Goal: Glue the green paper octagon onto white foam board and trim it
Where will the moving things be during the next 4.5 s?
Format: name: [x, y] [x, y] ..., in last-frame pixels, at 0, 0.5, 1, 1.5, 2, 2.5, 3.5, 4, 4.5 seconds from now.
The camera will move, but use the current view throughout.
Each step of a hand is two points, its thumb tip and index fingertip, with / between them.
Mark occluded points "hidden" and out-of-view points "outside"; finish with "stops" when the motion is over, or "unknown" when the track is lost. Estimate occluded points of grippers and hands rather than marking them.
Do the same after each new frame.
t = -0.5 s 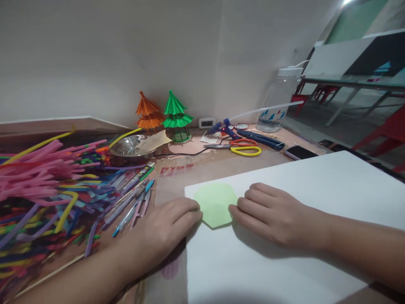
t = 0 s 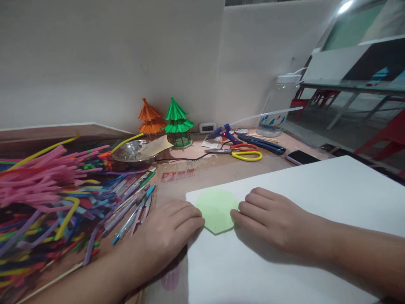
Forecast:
left hand: [194, 226]/[204, 223] [195, 225]/[205, 225] [195, 223]/[204, 224] [195, 222]/[202, 225] [194, 223]/[202, 225] [199, 225]/[200, 219] [205, 262]/[217, 224] [203, 251]/[211, 239] [200, 246]/[212, 202]
right hand: [245, 222]/[234, 221] [243, 220]/[237, 223] [243, 221]/[239, 225] [243, 222]/[239, 225] [242, 223]/[238, 225] [242, 222]/[240, 226] [245, 280]/[215, 217] outside/[222, 249] [248, 303]/[211, 232]

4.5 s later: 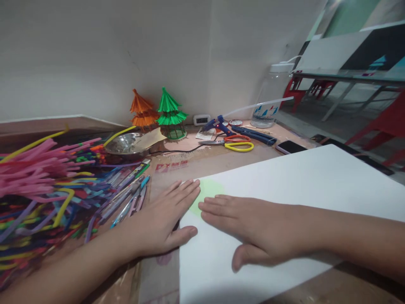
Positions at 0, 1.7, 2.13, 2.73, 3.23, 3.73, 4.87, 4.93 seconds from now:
pink thread snips: [137, 203] hidden hidden [207, 204] [209, 182] [205, 191] [208, 214] [208, 214]
right hand: [231, 271]/[201, 216] [223, 189]/[222, 195] [223, 190]/[222, 196] [210, 194]/[195, 195] [210, 183]/[205, 183] [207, 190]/[197, 190] [213, 214]/[201, 216] [214, 215]/[202, 217]

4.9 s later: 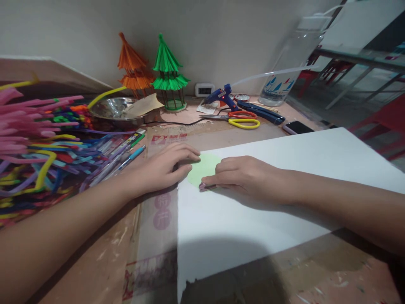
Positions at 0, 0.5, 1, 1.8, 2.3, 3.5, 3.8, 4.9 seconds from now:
pink thread snips: [209, 186] [211, 168] [213, 184] [216, 172] [221, 153] [208, 167] [208, 172] [222, 149]
left hand: [191, 166]/[199, 163] [192, 169]/[200, 164] [192, 169]/[199, 164] [192, 169]/[199, 164] [201, 189]/[212, 169] [192, 164]/[199, 162] [192, 163]/[198, 162] [197, 239]/[224, 204]
right hand: [215, 188]/[202, 190] [215, 168]/[206, 169] [219, 183]/[208, 188] [219, 172]/[209, 175] [219, 153]/[210, 150] [210, 164]/[205, 166] [210, 170]/[206, 174] [218, 144]/[214, 143]

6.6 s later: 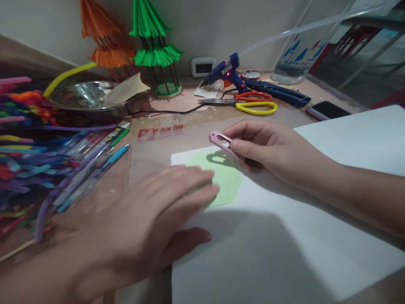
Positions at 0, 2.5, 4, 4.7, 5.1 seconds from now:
pink thread snips: [230, 148] hidden [182, 150] stops
scissors with red and yellow handles: [245, 103] hidden [278, 119] [282, 118] [272, 117]
right hand: [224, 143]/[218, 142] [222, 99]/[217, 101] unknown

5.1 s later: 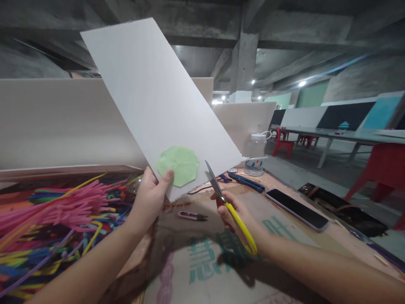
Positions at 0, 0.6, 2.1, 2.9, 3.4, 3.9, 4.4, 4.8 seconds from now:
green paper octagon: [179, 166] [179, 166] [188, 174] [187, 175] [185, 174] [189, 189] [190, 153] [214, 157]
white foam board: [158, 107] [157, 98] [177, 97] [181, 124] [157, 81] [95, 97] [100, 122] [140, 137]
scissors with red and yellow handles: [225, 203] [223, 204] [229, 204] [228, 202] [229, 197] [237, 188] [254, 166] [263, 166]
left hand: [172, 168]/[168, 158] [175, 168]/[169, 161] [183, 178]/[174, 169] [183, 176]/[177, 167] [176, 171]/[172, 170] [135, 155]/[128, 156] [139, 151]/[136, 151] [160, 176]/[176, 189]
right hand: [213, 206]/[213, 202] [217, 207]/[212, 204] [224, 195]/[220, 213] [221, 190]/[216, 204] [219, 195]/[213, 197] [230, 195]/[229, 196] [250, 164]/[238, 164] unknown

